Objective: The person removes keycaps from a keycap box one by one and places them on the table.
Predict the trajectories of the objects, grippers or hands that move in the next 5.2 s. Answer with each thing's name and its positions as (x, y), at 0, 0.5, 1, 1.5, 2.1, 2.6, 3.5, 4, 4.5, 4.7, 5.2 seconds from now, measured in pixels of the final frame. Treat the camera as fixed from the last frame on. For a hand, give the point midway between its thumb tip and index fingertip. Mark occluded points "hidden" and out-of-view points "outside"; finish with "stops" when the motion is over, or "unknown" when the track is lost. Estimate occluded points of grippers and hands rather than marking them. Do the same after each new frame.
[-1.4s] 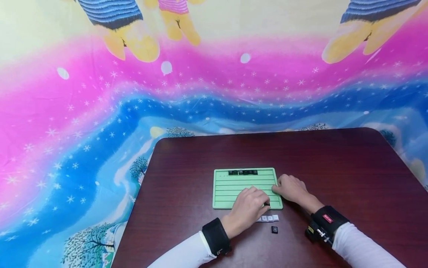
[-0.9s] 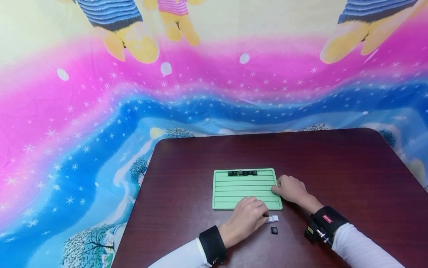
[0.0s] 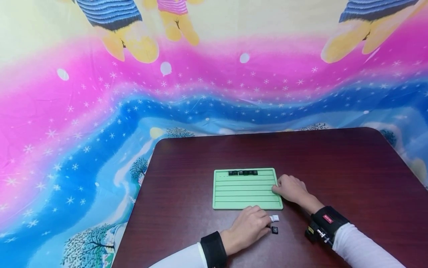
left hand: (273, 228) (272, 230) (272, 229) (273, 230) (271, 217) (266, 200) (260, 185) (258, 180) (255, 175) stops

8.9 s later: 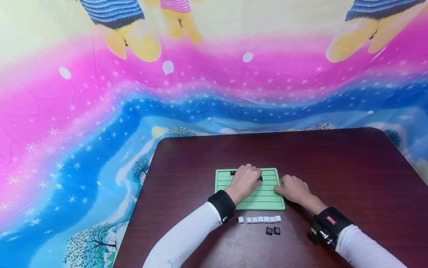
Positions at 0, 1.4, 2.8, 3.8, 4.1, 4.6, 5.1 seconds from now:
black keycap: (260, 179) (260, 189) (261, 206) (260, 223) (259, 226) (259, 230) (260, 230)
left hand: (263, 179) (262, 191) (263, 208) (263, 224) (262, 228) stops

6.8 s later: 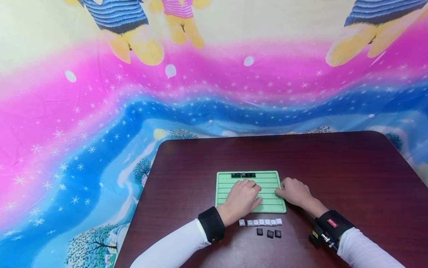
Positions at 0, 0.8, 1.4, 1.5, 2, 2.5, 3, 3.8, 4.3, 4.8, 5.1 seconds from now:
black keycap: (253, 175) (253, 175) (253, 175) (253, 175) (254, 175) (255, 175) (255, 175) (254, 174) (256, 178) (257, 185) (257, 186)
left hand: (263, 194) (258, 182) (253, 175) (254, 175) (256, 175) (256, 175) (256, 175) (257, 174) (258, 177) (260, 184) (260, 187)

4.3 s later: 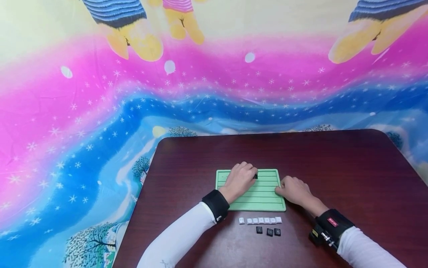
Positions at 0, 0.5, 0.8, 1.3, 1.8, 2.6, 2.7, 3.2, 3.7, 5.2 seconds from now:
black keycap: (255, 176) (257, 184) (257, 185) (255, 191) (253, 195) (253, 207) (254, 209) (253, 219) (252, 227) (254, 232)
left hand: (258, 176) (260, 183) (260, 185) (259, 192) (257, 196) (257, 209) (257, 211) (257, 220) (255, 229) (257, 236)

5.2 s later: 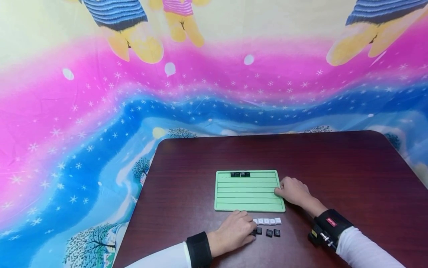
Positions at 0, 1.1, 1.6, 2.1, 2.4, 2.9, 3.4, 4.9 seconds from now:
left hand: (256, 236) (253, 195) (253, 182) (250, 176) (250, 175) (251, 175) (251, 174) (254, 177)

